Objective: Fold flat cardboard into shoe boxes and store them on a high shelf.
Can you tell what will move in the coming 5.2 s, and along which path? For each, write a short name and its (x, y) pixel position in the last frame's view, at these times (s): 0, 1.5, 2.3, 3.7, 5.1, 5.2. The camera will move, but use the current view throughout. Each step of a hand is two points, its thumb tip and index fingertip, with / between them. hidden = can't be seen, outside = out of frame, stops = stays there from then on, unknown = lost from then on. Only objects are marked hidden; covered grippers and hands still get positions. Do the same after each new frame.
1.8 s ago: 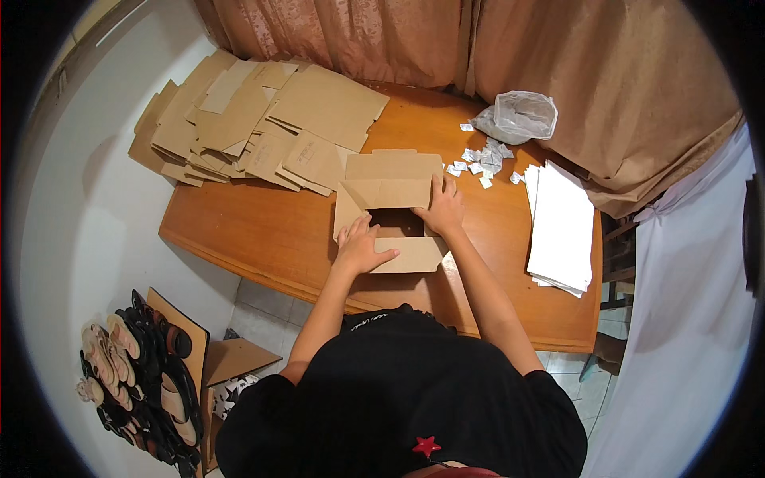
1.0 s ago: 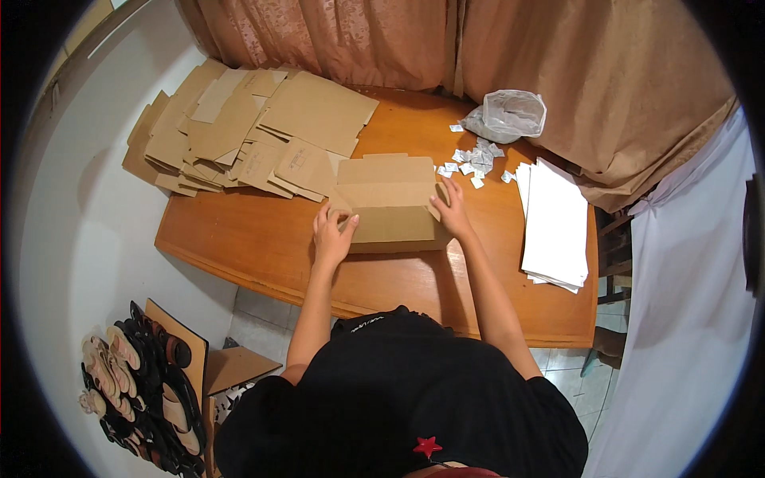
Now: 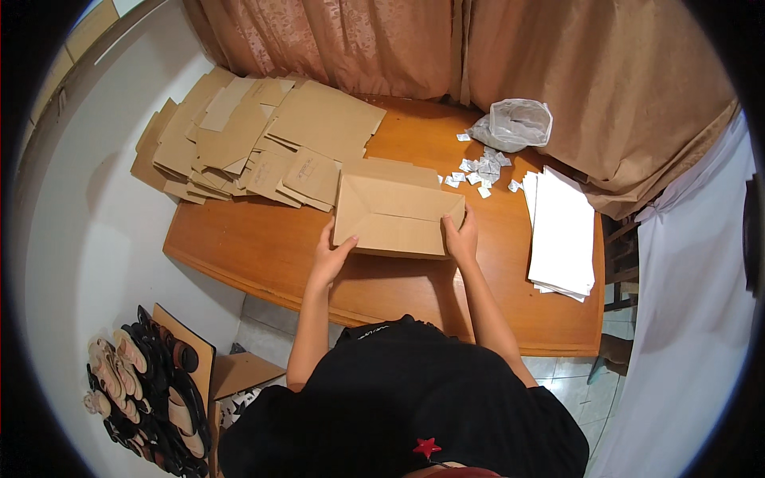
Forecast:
brown cardboard shoe box: (398, 216) (426, 227) (489, 224) (440, 238) stops
white paper sheet: (563, 232) (563, 232) (567, 233) (565, 233) (480, 224) (457, 219)
left hand: (356, 235)/(340, 220) (434, 240)/(433, 209) (488, 246)/(489, 221) (535, 270)/(539, 252) (456, 211)/(456, 208) (424, 212)/(423, 207)
right hand: (444, 217)/(466, 203) (479, 249)/(483, 241) (543, 267)/(546, 272) (543, 268)/(542, 274) (506, 256)/(518, 247) (494, 251)/(507, 239)

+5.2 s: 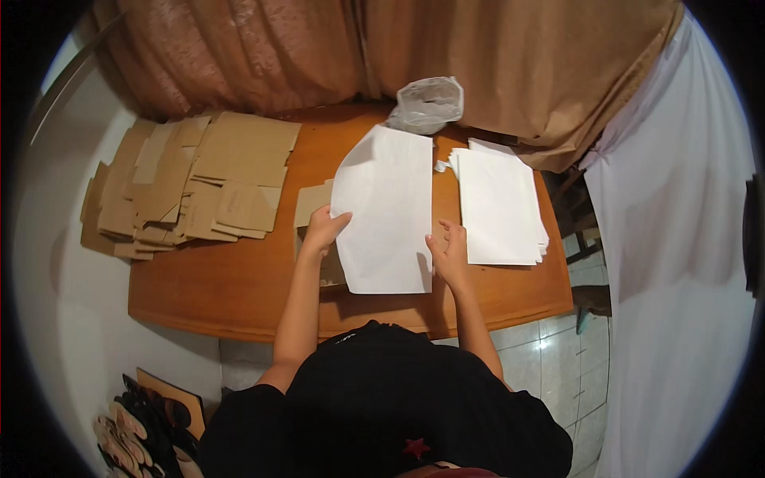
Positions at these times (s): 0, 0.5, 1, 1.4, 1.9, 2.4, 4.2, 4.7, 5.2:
white paper sheet: (386, 214) (357, 240) (358, 239) (361, 236) (361, 241) (358, 234) (358, 225) (357, 226) (355, 231)
left hand: (351, 215)/(350, 211) (326, 247)/(301, 219) (334, 253)/(325, 225) (319, 247)/(311, 221) (326, 253)/(319, 225) (375, 269)/(368, 269) (384, 254)/(386, 238) (361, 241)/(362, 218) (329, 241)/(323, 221)
right hand: (430, 236)/(442, 221) (372, 227)/(374, 203) (374, 227)/(372, 206) (383, 222)/(383, 204) (381, 225)/(381, 206) (379, 221)/(379, 204) (412, 180)/(416, 176) (415, 192)/(422, 192) (421, 191)/(423, 187)

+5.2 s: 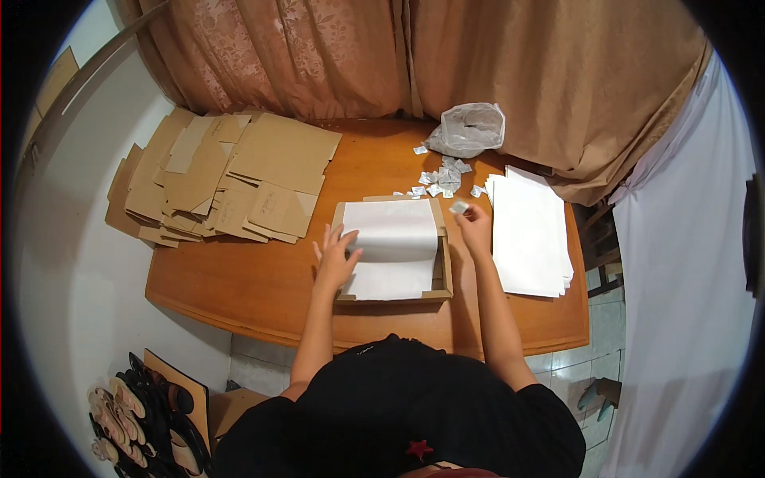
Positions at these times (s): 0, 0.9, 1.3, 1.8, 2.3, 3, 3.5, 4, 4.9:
white paper sheet: (390, 249) (387, 252) (389, 249) (383, 267) (385, 266) (391, 271) (391, 271) hidden hidden
small silica gel packet: (459, 208) (391, 269) (391, 269) hidden hidden hidden hidden hidden hidden
left hand: (361, 254)/(357, 234) (357, 226)/(345, 209) (346, 224)/(343, 212) (336, 249)/(343, 245) (343, 251)/(337, 230) (334, 285)/(327, 272) (346, 263)/(340, 254) (355, 251)/(330, 232) (352, 262)/(329, 244)
right hand: (456, 215)/(458, 211) (429, 214)/(434, 215) (442, 223)/(443, 221) (445, 243)/(442, 236) (442, 247)/(449, 229) (441, 218)/(451, 215) (473, 239)/(461, 234) (421, 278)/(438, 260) (414, 289)/(425, 271)

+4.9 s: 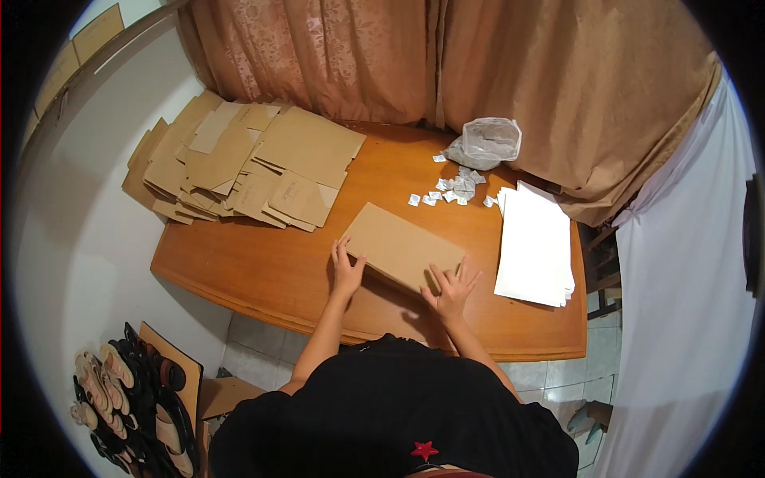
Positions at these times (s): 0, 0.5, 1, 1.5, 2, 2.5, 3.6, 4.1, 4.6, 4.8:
brown cardboard shoe box: (402, 251) (372, 271) (287, 147) (129, 23) (125, 20) (123, 18) hidden hidden hidden hidden
brown cardboard shoe box with printed label: (307, 164) (307, 164) (307, 164) (307, 164) (307, 164) (307, 164) (322, 170) (311, 167) (333, 168) (351, 206)
left hand: (366, 256)/(346, 236) (358, 285)/(344, 267) (249, 185)/(244, 156) unknown
right hand: (424, 285)/(436, 269) (408, 297)/(410, 282) (299, 235)/(337, 184) outside unknown

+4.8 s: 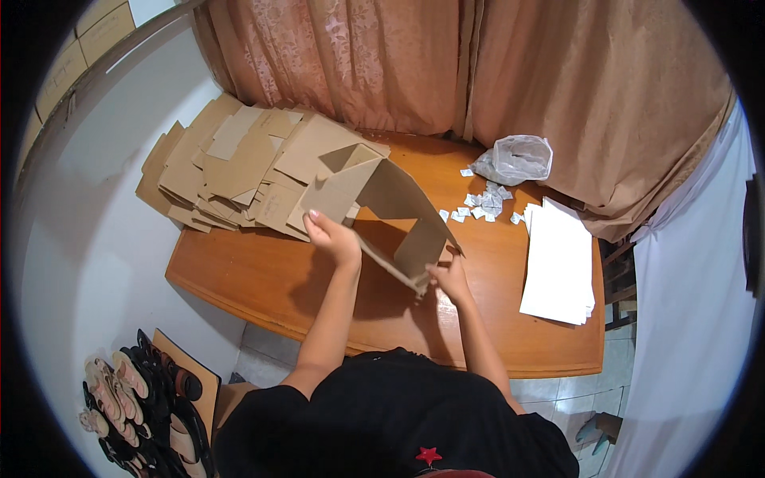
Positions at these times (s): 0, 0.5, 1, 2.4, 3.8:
brown cardboard shoe box with printed label: (377, 219) (407, 254) (419, 261) (419, 264) (410, 253)
left hand: (311, 211)/(323, 218) (322, 248)/(293, 239) (354, 262)/(337, 241) (403, 290)/(404, 267) (363, 257)/(366, 247)
right hand: (430, 265)/(445, 249) (501, 274)/(499, 260) (497, 275)/(496, 262) (500, 260)/(492, 258) (439, 260)/(454, 232)

